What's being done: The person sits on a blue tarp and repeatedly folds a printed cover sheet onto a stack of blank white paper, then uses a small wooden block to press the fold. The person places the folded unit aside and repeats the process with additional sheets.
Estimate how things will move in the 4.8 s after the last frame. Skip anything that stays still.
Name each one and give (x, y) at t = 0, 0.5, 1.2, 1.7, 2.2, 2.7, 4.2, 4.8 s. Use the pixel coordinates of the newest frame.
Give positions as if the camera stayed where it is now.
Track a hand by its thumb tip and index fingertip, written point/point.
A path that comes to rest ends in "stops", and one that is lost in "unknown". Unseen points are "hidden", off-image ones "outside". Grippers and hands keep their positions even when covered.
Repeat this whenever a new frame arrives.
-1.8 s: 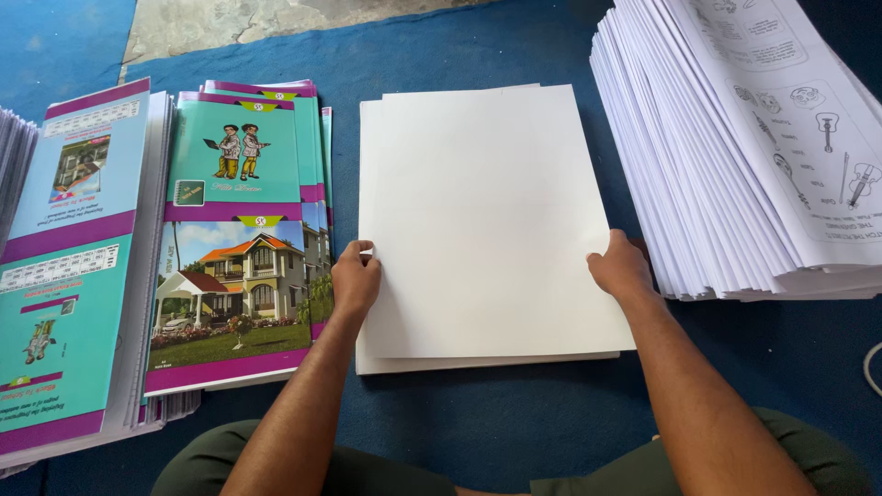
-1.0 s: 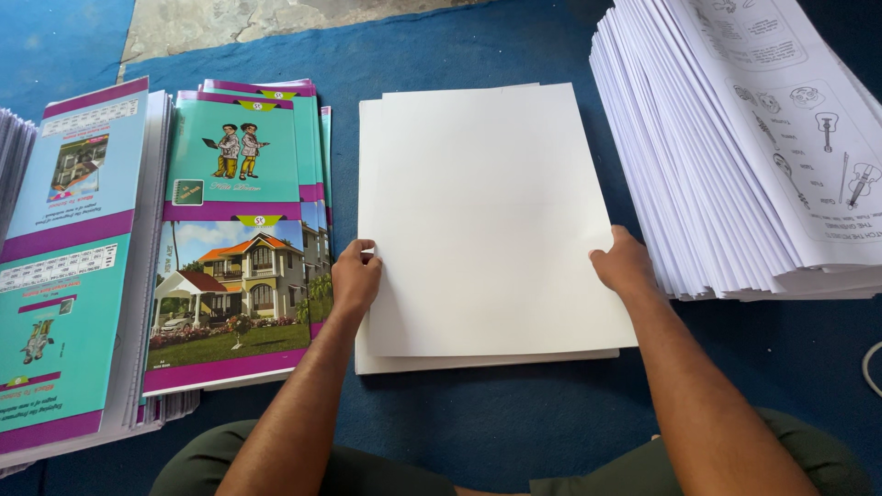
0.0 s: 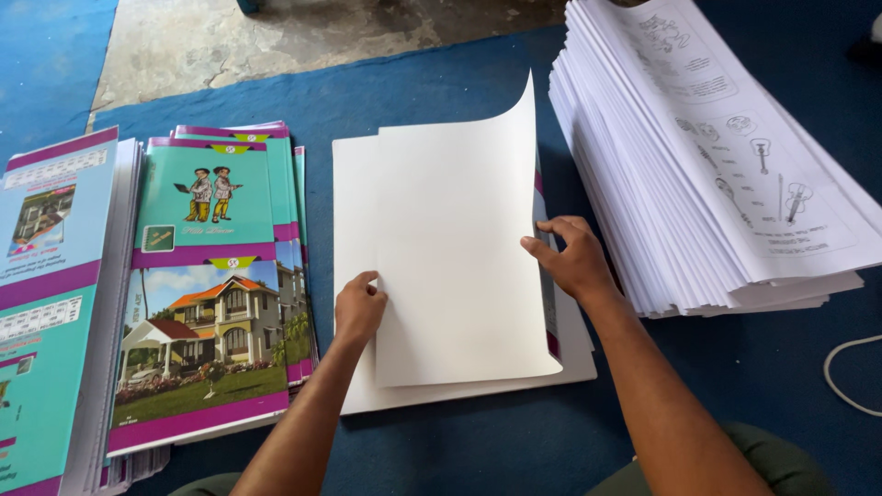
teal and purple printed cover sheet: (469, 254) (480, 247) (470, 240) (473, 242) (455, 239) (449, 237) (442, 243) (442, 241)
left hand: (382, 295)/(374, 273) (383, 294)/(379, 267) (393, 285)/(373, 264) (394, 289)/(379, 275) (420, 288)/(388, 280) (421, 293)/(385, 283) (385, 294)/(379, 285) (434, 301)/(421, 284)
right hand: (522, 241)/(542, 227) (476, 270)/(474, 245) (460, 253)/(499, 204) (462, 288)/(487, 234) (437, 295)/(454, 246) (465, 265)/(479, 215) (451, 271)/(465, 230) (450, 276)/(462, 228)

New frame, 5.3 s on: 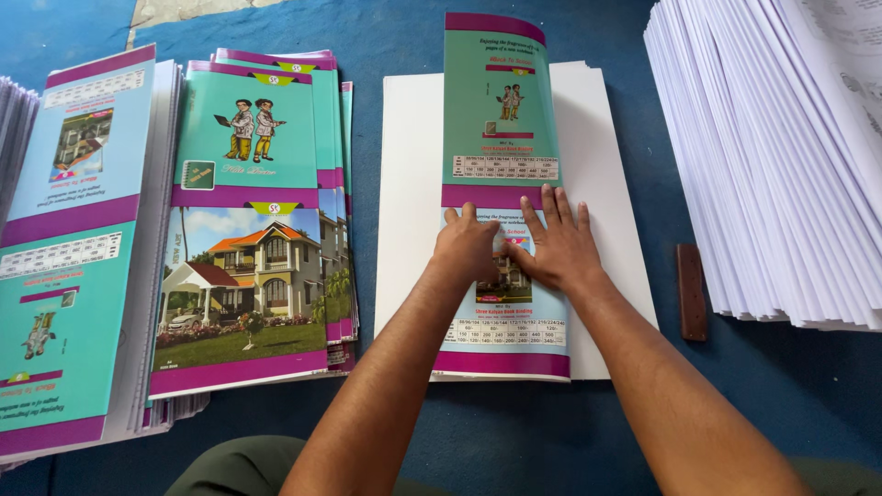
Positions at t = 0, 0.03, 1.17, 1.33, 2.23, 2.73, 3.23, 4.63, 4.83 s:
small dark wooden block: (692, 291) (692, 291) (682, 296) (671, 284) (563, 225) (551, 176) (546, 126) (550, 126) (550, 149)
left hand: (487, 277)/(495, 228) (487, 278)/(496, 229) (484, 282)/(490, 224) (485, 282)/(490, 223) (504, 281)/(495, 218) (501, 282)/(496, 224) (502, 283)/(502, 209) (498, 274)/(503, 212) (501, 258)/(505, 206)
right hand: (500, 248)/(525, 198) (500, 248)/(525, 197) (669, 276)/(681, 266) (660, 273)/(673, 257) (572, 235)/(551, 205) (564, 187)/(544, 162) (556, 140)/(547, 110) (552, 143)/(542, 111) (552, 166)/(540, 133)

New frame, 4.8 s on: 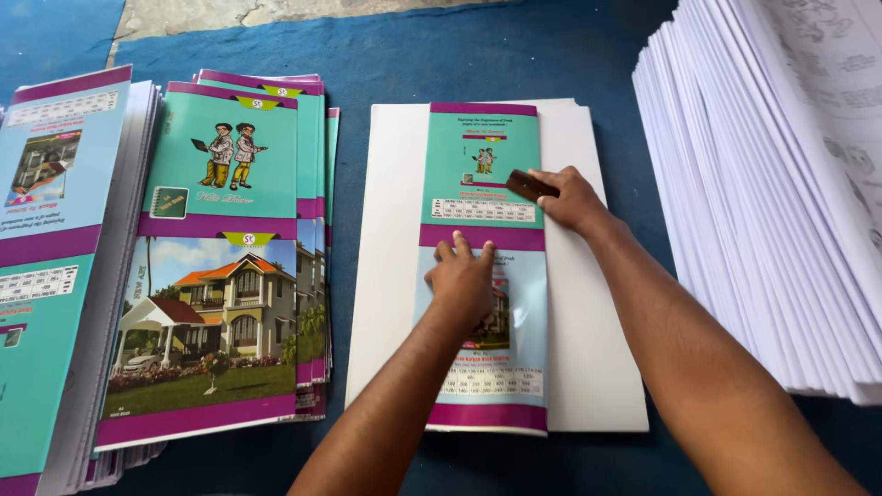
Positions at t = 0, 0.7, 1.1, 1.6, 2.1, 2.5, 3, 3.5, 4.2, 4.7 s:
teal and purple printed cover sheet: (484, 245) (484, 241) (482, 242) (483, 232) (480, 223) (481, 222) (481, 224) (483, 228) (471, 219) (440, 189)
small dark wooden block: (537, 189) (541, 279) (540, 329) (545, 292) (535, 317) (536, 368) (567, 334) (659, 303) (645, 271) (645, 271)
left hand: (485, 294)/(491, 241) (482, 313)/(462, 238) (484, 312)/(458, 242) (480, 305)/(456, 231) (478, 296)/(456, 222) (479, 293)/(457, 222) (480, 280)/(481, 265) (545, 312)/(516, 264) (516, 276)/(517, 270) (442, 234)/(448, 218)
right hand: (539, 202)/(528, 168) (551, 292)/(525, 262) (560, 340)/(525, 315) (555, 309)/(539, 271) (555, 330)/(522, 304) (557, 373)/(522, 357) (566, 340)/(545, 315) (659, 297)/(672, 276) (599, 300)/(623, 293) (602, 297)/(622, 298)

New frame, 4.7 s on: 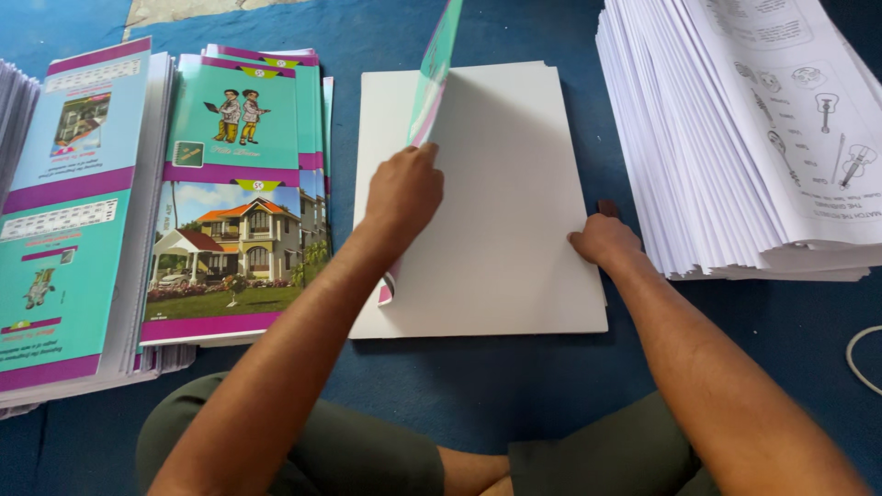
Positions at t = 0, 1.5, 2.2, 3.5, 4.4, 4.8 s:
teal and purple printed cover sheet: (420, 131) (286, 180) stops
left hand: (424, 169)/(429, 158) (232, 224)/(219, 198) (336, 228)/(347, 217) (384, 246)/(351, 221) (377, 245)/(356, 217) (372, 240)/(368, 242)
right hand: (572, 235)/(591, 237) (575, 235)/(597, 232) (569, 226)/(599, 220) (556, 234)/(584, 232) (559, 232)/(581, 232) (562, 230)/(592, 225)

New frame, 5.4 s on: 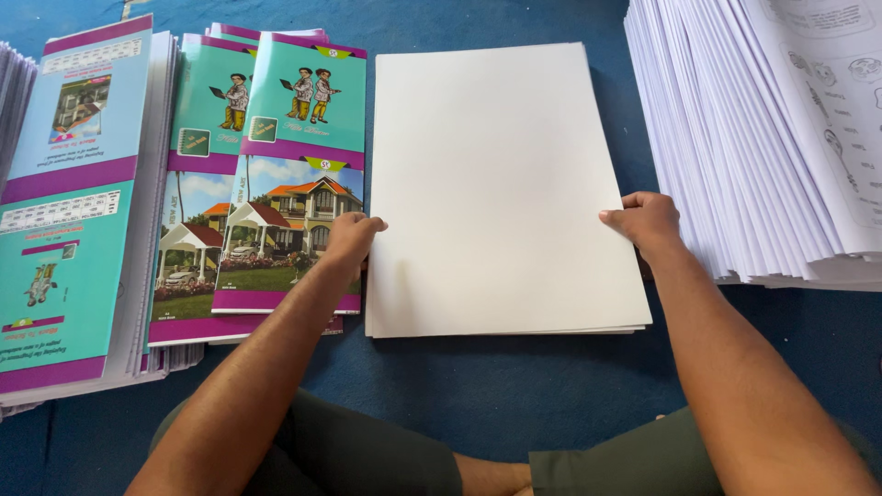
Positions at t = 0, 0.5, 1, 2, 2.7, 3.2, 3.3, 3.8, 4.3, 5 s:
teal and purple printed cover sheet: (496, 185) (497, 183) (499, 185) (504, 170) (510, 182) (504, 186) (504, 186) (515, 165) (485, 160) (480, 165)
left hand: (383, 225)/(379, 227) (383, 221)/(376, 222) (377, 220)/(373, 221) (377, 218)/(377, 226) (402, 239)/(391, 234) (419, 243)/(403, 230) (414, 242)/(401, 230) (423, 226)/(422, 211) (450, 205)/(444, 221) (425, 213)/(397, 195)
right hand: (601, 218)/(613, 212) (604, 209)/(616, 207) (615, 201)/(629, 190) (622, 196)/(629, 192) (623, 172)/(628, 172) (577, 152)/(591, 165) (570, 158)/(579, 167) (521, 195)/(507, 171) (463, 206)/(453, 186) (467, 195)/(494, 147)

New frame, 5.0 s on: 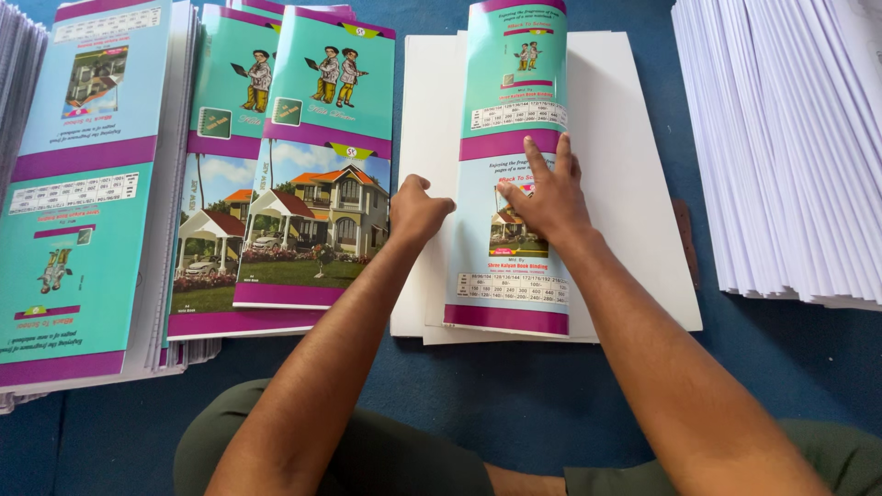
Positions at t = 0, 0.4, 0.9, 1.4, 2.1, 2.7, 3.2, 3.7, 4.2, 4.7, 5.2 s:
small dark wooden block: (686, 241) (686, 241) (686, 241) (686, 241) (686, 241) (686, 241) (686, 241) (686, 241) (690, 254) (689, 246) (681, 172)
left hand: (453, 206)/(423, 185) (457, 215)/(423, 183) (449, 216)/(424, 182) (436, 208)/(424, 182) (456, 209)/(456, 200) (492, 203)/(495, 180) (490, 223)/(498, 177) stops
right hand: (499, 190)/(530, 140) (492, 192)/(521, 143) (486, 195)/(516, 148) (481, 196)/(511, 151) (486, 199)/(512, 157) (505, 184)/(517, 149) (506, 188)/(519, 156) (547, 171)/(546, 152) (681, 218)/(692, 215) (677, 245)/(686, 250) (680, 197)/(692, 185)

